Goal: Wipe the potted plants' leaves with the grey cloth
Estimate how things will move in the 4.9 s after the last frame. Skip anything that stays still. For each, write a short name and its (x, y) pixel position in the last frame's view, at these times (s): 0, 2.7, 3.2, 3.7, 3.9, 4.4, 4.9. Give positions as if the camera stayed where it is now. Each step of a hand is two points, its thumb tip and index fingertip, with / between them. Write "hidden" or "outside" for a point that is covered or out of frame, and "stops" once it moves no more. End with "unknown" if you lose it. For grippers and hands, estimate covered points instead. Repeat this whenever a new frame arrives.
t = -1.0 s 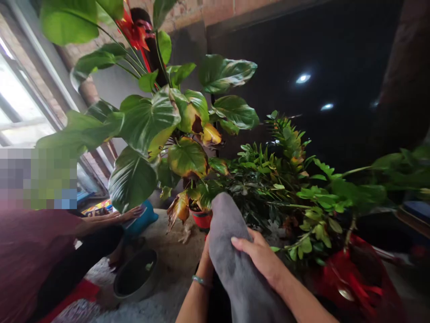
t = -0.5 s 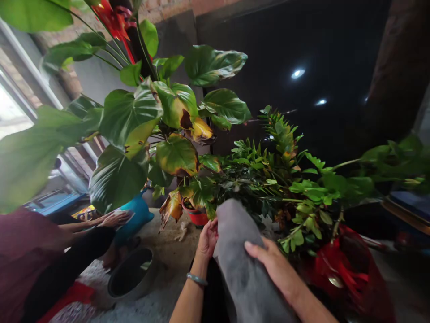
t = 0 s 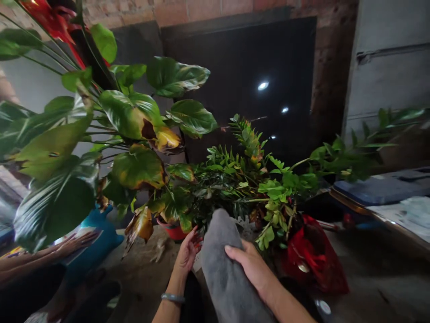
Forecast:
grey cloth: (228, 274) (240, 232) (229, 236) (232, 253) (227, 235) (230, 225) (226, 225)
right hand: (225, 245)/(223, 243) (248, 205)/(242, 211) (230, 212)/(230, 214) (232, 230)/(231, 229) (229, 216)/(229, 218) (233, 211)/(231, 215) (230, 210)/(228, 214)

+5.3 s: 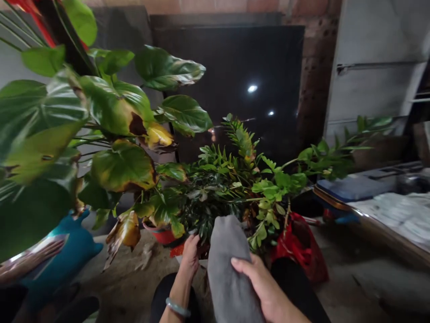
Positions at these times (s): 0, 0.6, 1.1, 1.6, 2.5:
grey cloth: (230, 276) (223, 236) (233, 249) (235, 276) (227, 258)
right hand: (233, 260)/(233, 257) (222, 221)/(218, 215) (235, 221)/(234, 223) (229, 236)/(228, 237) (228, 223)/(227, 226)

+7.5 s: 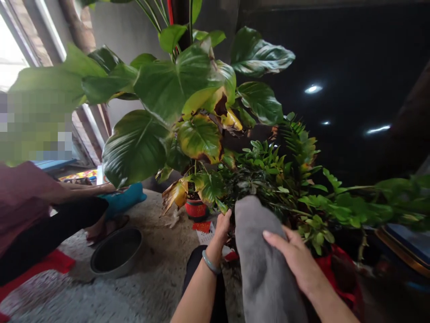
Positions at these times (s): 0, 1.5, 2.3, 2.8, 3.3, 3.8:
grey cloth: (264, 265) (270, 254) (284, 211) (295, 203) (288, 229) (278, 232)
right hand: (263, 232)/(260, 230) (268, 230)/(263, 227) (290, 207)/(287, 209) (300, 198)/(297, 197) (294, 218)/(290, 217) (283, 215)/(280, 216)

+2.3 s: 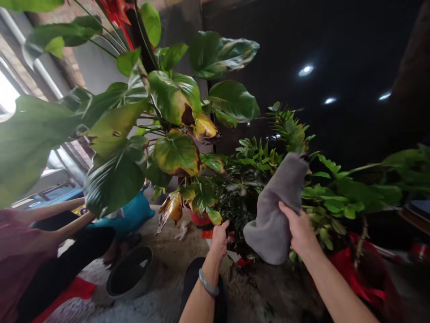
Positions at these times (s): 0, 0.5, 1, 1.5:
grey cloth: (276, 211) (283, 201) (280, 231) (266, 237)
right hand: (280, 205)/(280, 207) (287, 195)/(286, 194) (284, 219)/(283, 216) (268, 217)/(268, 218)

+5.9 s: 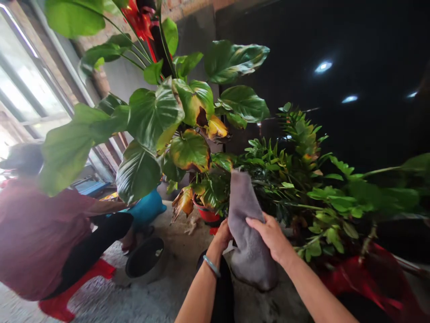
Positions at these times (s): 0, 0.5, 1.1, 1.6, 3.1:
grey cloth: (249, 231) (255, 229) (272, 240) (277, 269) (271, 233)
right hand: (248, 222)/(245, 220) (254, 218)/(252, 216) (270, 222)/(270, 224) (274, 247)/(274, 249) (277, 210)/(276, 211)

